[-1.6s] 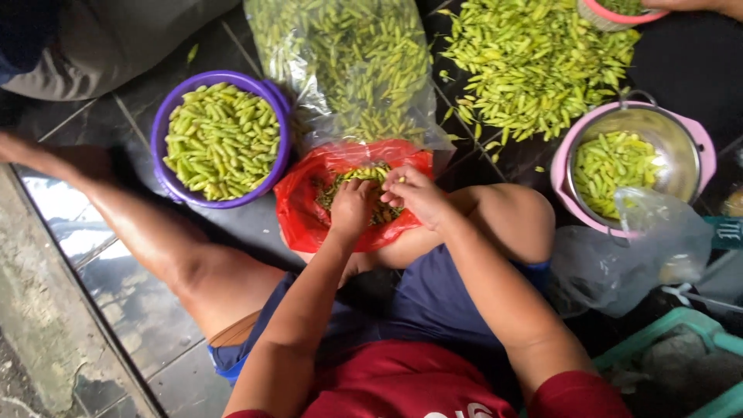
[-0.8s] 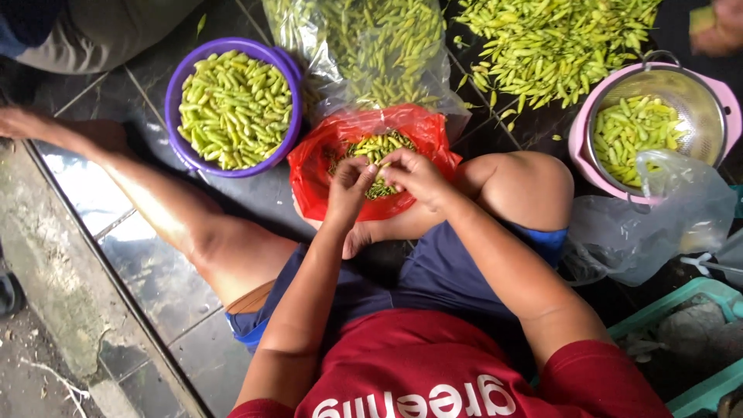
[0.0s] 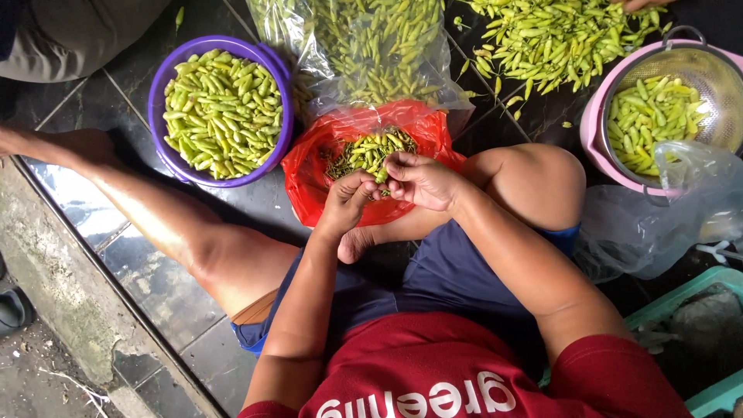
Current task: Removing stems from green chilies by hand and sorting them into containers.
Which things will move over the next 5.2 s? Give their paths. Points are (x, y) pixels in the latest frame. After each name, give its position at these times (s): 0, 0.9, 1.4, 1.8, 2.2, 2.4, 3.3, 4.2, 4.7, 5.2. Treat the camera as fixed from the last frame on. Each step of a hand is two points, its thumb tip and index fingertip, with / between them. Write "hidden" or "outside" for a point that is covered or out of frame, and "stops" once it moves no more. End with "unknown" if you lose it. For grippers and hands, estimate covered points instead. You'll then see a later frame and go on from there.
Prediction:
handful of green chilies: (384, 173) (409, 156) (387, 173) (394, 161) (397, 177) (393, 182) (384, 189) (402, 180) (383, 174) (396, 164)
left hand: (375, 181)/(380, 194) (387, 173)/(386, 168) (365, 168)/(367, 171) (349, 168)/(349, 170) (354, 164)/(348, 162) (358, 171)/(347, 172) (365, 179)/(368, 182) (364, 157)/(358, 159) (348, 165)/(356, 172) (334, 167)/(342, 178)
right hand: (389, 165)/(389, 164) (413, 135)/(403, 138) (374, 179)/(375, 169) (385, 164)/(384, 157) (390, 167)/(387, 156) (388, 169)/(388, 159) (375, 178)/(373, 174) (389, 163)/(389, 156) (368, 182)/(368, 171) (383, 161)/(382, 155)

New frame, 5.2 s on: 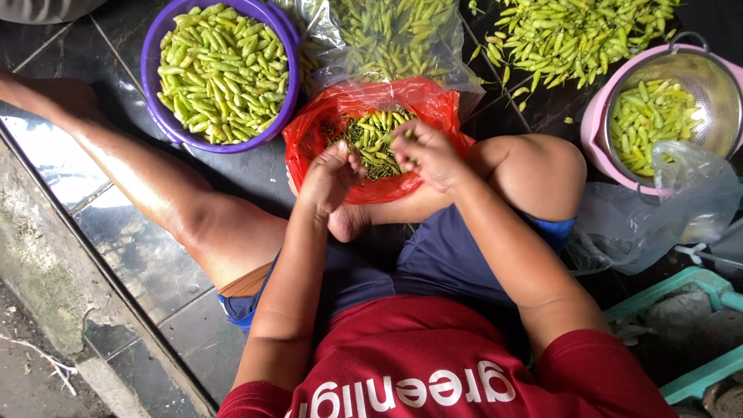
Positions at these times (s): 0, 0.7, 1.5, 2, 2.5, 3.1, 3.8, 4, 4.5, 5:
handful of green chilies: (407, 142) (423, 142) (399, 153) (414, 145) (412, 154) (403, 159) (400, 169) (404, 161) (421, 141) (419, 144)
left hand: (343, 141)/(352, 152) (389, 147)/(376, 145) (367, 145)/(371, 156) (353, 159)/(350, 152) (361, 155)/(354, 149) (372, 154)/(370, 149) (384, 170)/(381, 173) (378, 166)/(376, 167) (383, 160)/(380, 157) (380, 153)/(382, 147)
right hand: (395, 138)/(394, 132) (416, 131)/(413, 126) (384, 153)/(380, 147) (414, 130)/(409, 122) (405, 135)/(400, 130) (389, 148)/(388, 141) (391, 151)/(387, 151) (398, 138)/(391, 141) (424, 113)/(411, 117) (419, 117)/(409, 120)

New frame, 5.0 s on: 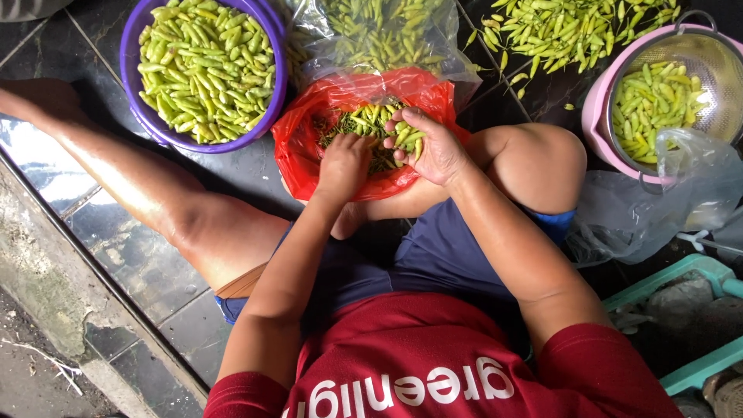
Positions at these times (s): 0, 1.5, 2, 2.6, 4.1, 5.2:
left hand: (369, 148)/(371, 142) (354, 140)/(352, 134) (381, 146)/(378, 142) (361, 129)/(360, 134) (358, 145)/(355, 136) (352, 127)/(361, 135)
right hand: (407, 110)/(397, 114) (410, 120)/(406, 117) (401, 113)/(397, 127) (384, 138)/(384, 128) (419, 98)/(406, 108) (396, 113)/(395, 121)

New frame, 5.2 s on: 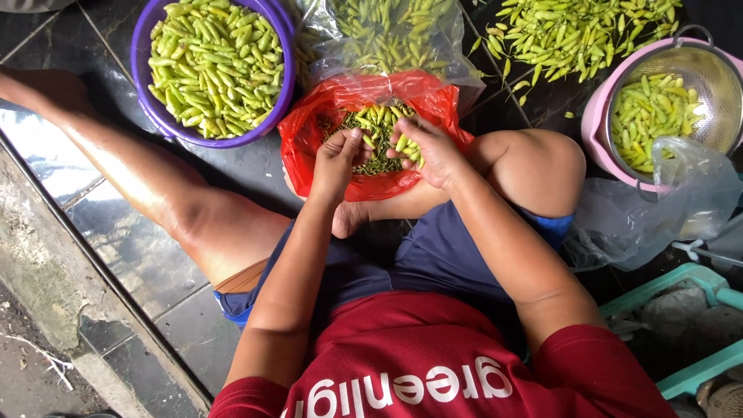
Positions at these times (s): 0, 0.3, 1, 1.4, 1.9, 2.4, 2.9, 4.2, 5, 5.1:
handful of green chilies: (409, 147) (391, 146) (416, 143) (418, 142) (403, 146) (397, 150) (416, 147) (396, 149) (399, 169) (398, 167)
left hand: (357, 131)/(366, 139) (365, 134)/(365, 142) (370, 160)/(364, 157) (405, 160)/(395, 161) (355, 123)/(355, 135) (364, 133)/(367, 145) (348, 149)/(346, 142) (377, 151)/(372, 143) (385, 170)/(372, 176) (384, 169)/(376, 174)
right hand: (401, 118)/(399, 126) (372, 151)/(376, 138) (412, 120)/(410, 121) (422, 111)/(413, 129) (381, 140)/(384, 135) (378, 143)/(380, 139) (411, 125)/(408, 125) (379, 137)/(382, 134) (381, 143)/(381, 155) (383, 142)/(381, 151)

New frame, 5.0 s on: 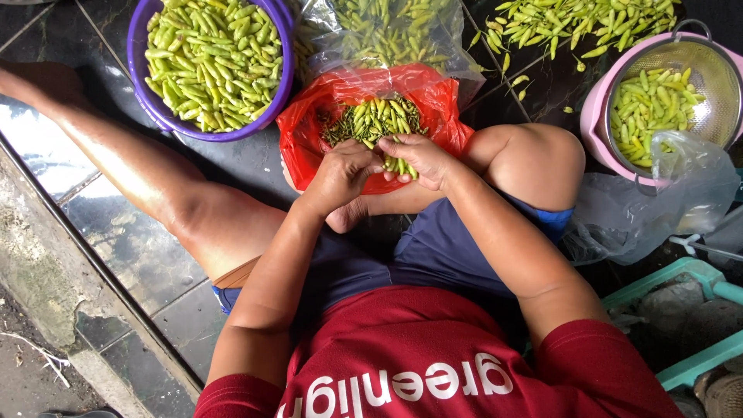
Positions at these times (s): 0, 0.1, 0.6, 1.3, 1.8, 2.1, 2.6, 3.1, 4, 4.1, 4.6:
handful of green chilies: (399, 165) (399, 163) (417, 149) (411, 149) (395, 160) (401, 160) (412, 148) (408, 151) (397, 150) stops
left hand: (386, 166)/(372, 172) (385, 166)/(377, 170) (363, 154)/(366, 146) (363, 137)/(364, 133) (369, 134)/(367, 144) (362, 126)/(367, 134) (365, 156)/(366, 155) (369, 146)/(366, 140) (370, 151)/(371, 152) (366, 145)/(367, 152) (360, 139)/(367, 155)
right hand: (382, 139)/(381, 151) (384, 138)/(382, 147) (409, 121)/(402, 124) (402, 112)/(397, 128) (381, 137)/(383, 138) (383, 134)/(384, 138) (407, 122)/(395, 121) (404, 114)/(394, 134) (380, 139)/(385, 140) stops

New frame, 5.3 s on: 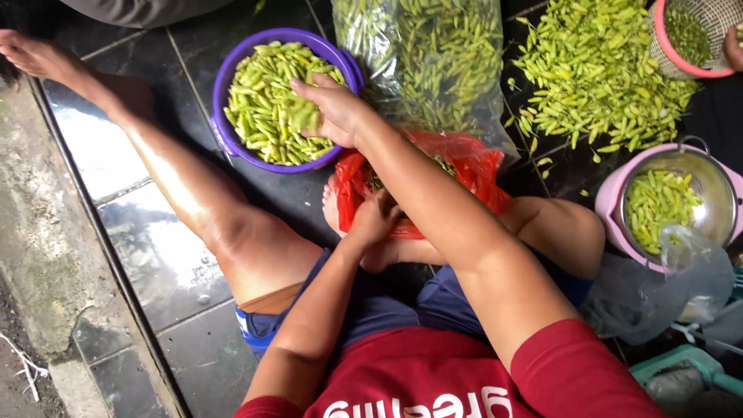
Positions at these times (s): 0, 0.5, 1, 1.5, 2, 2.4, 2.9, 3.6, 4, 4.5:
small green chili: hidden hidden hidden hidden hidden (435, 182) (414, 192) (419, 194) (446, 185) hidden
left hand: (400, 210)/(396, 195) (406, 211)/(400, 207) (435, 203)/(437, 193) (423, 196)/(427, 172) (416, 204)/(414, 197) (403, 196)/(404, 190) (405, 193)/(406, 185) (407, 196)/(410, 197) (386, 197)/(377, 194) (391, 181)/(385, 186)
right hand: (296, 84)/(309, 76) (401, 192)/(396, 188) (442, 194)/(441, 183) (443, 197)/(444, 184) (448, 181)/(449, 167) (440, 187)/(434, 174) (420, 193)/(421, 183) (428, 192)/(434, 182) (453, 186)/(449, 169) (425, 194)/(425, 190)

